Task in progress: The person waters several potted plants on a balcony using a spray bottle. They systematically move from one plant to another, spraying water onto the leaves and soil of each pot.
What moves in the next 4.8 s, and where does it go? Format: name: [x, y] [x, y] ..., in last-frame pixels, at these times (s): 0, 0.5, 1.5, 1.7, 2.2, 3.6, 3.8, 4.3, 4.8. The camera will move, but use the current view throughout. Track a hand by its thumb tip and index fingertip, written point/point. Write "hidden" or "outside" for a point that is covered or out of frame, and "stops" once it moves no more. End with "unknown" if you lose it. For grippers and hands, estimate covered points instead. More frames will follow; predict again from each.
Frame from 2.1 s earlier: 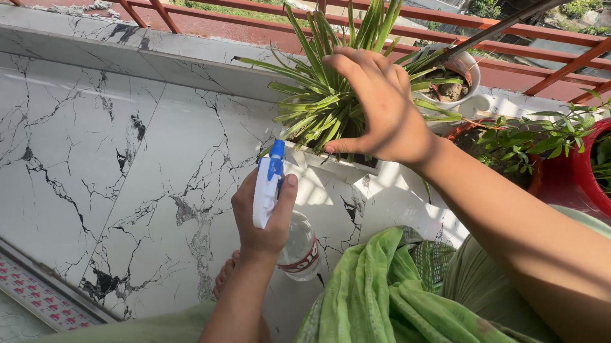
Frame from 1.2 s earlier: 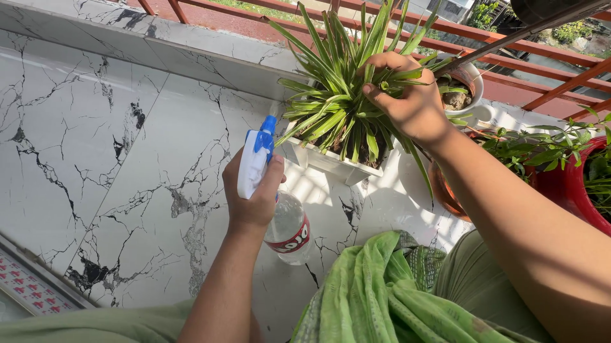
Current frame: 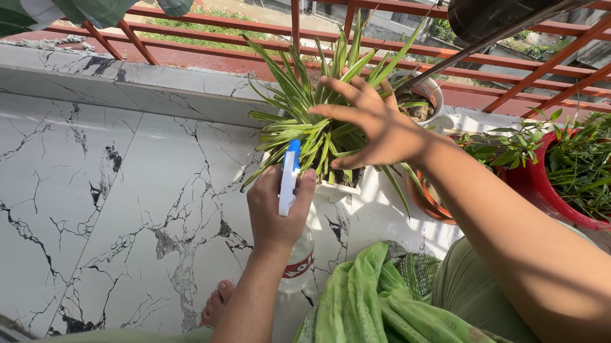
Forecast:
clear spray bottle with blue and white trigger head: [295, 216] [370, 173] [448, 210] [440, 208] [455, 200] [457, 223] [449, 225] [448, 220] [440, 212]
left hand: [314, 172]/[302, 179] [418, 163]/[376, 134] [402, 120]/[387, 69] [400, 119]/[385, 71] [398, 89]/[386, 43] [491, 281]/[450, 216] [494, 281]/[448, 224] [505, 276]/[456, 209] [484, 262]/[439, 202]
right hand: [340, 173]/[312, 111] [356, 222]/[374, 137] [425, 186]/[428, 172] [422, 182]/[423, 176] [454, 164]/[451, 164] [422, 188]/[423, 179] [408, 190]/[413, 189] [407, 198]/[413, 196] [391, 180]/[412, 182]

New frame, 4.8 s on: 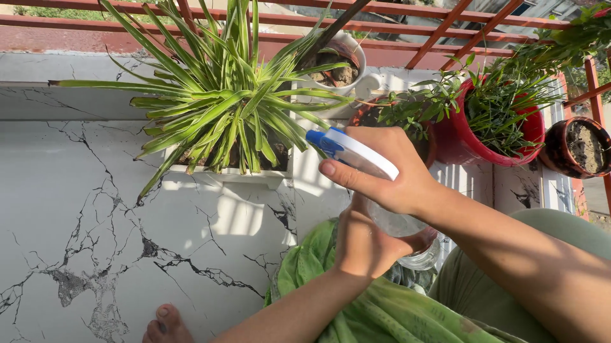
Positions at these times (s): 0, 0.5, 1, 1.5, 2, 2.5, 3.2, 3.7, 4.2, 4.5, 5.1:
clear spray bottle with blue and white trigger head: [384, 193] [394, 187] [416, 184] [407, 200] [355, 188] [319, 193] [300, 221] [305, 213] [331, 193] [337, 192] [348, 181]
left hand: [434, 235]/[383, 179] [441, 232]/[388, 178] [464, 237]/[413, 189] [460, 243]/[414, 189] [409, 229]/[354, 171] [361, 243]/[336, 180] [217, 149]/[159, 109] [160, 119]/[176, 129] [173, 65]/[115, 30] [237, 95]/[228, 71] [241, 117]/[217, 67]
right hand: [324, 171]/[349, 168] [342, 154]/[350, 153] [372, 142]/[382, 131] [352, 174]/[353, 165] [288, 167]/[308, 159] [254, 172]/[267, 164] [257, 198]/[263, 183] [256, 183]/[275, 175] [298, 156]/[300, 150] [312, 151]/[308, 150] [332, 139]/[322, 124]

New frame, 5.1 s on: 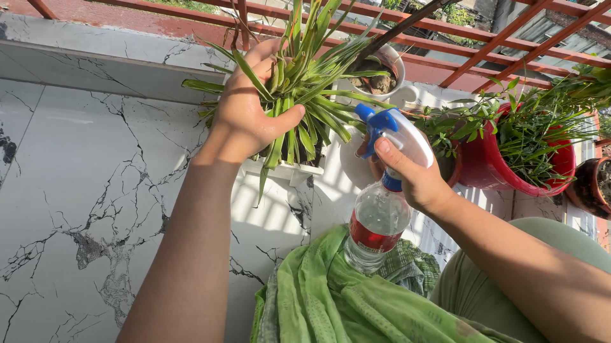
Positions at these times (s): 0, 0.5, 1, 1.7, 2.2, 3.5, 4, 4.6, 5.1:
clear spray bottle with blue and white trigger head: [389, 187] [372, 201] [371, 202] [381, 196] [392, 193] [349, 155] hidden hidden hidden
left hand: [300, 110]/[288, 60] [283, 75]/[270, 42] [239, 52]/[203, 26] [201, 10]/outside [363, 73]/[353, 19] unknown
right hand: [383, 144]/[370, 129] [350, 185]/[346, 158] [343, 172]/[345, 162] [374, 168]/[353, 150] [393, 146]/[376, 146] [372, 93]/[345, 78] unknown

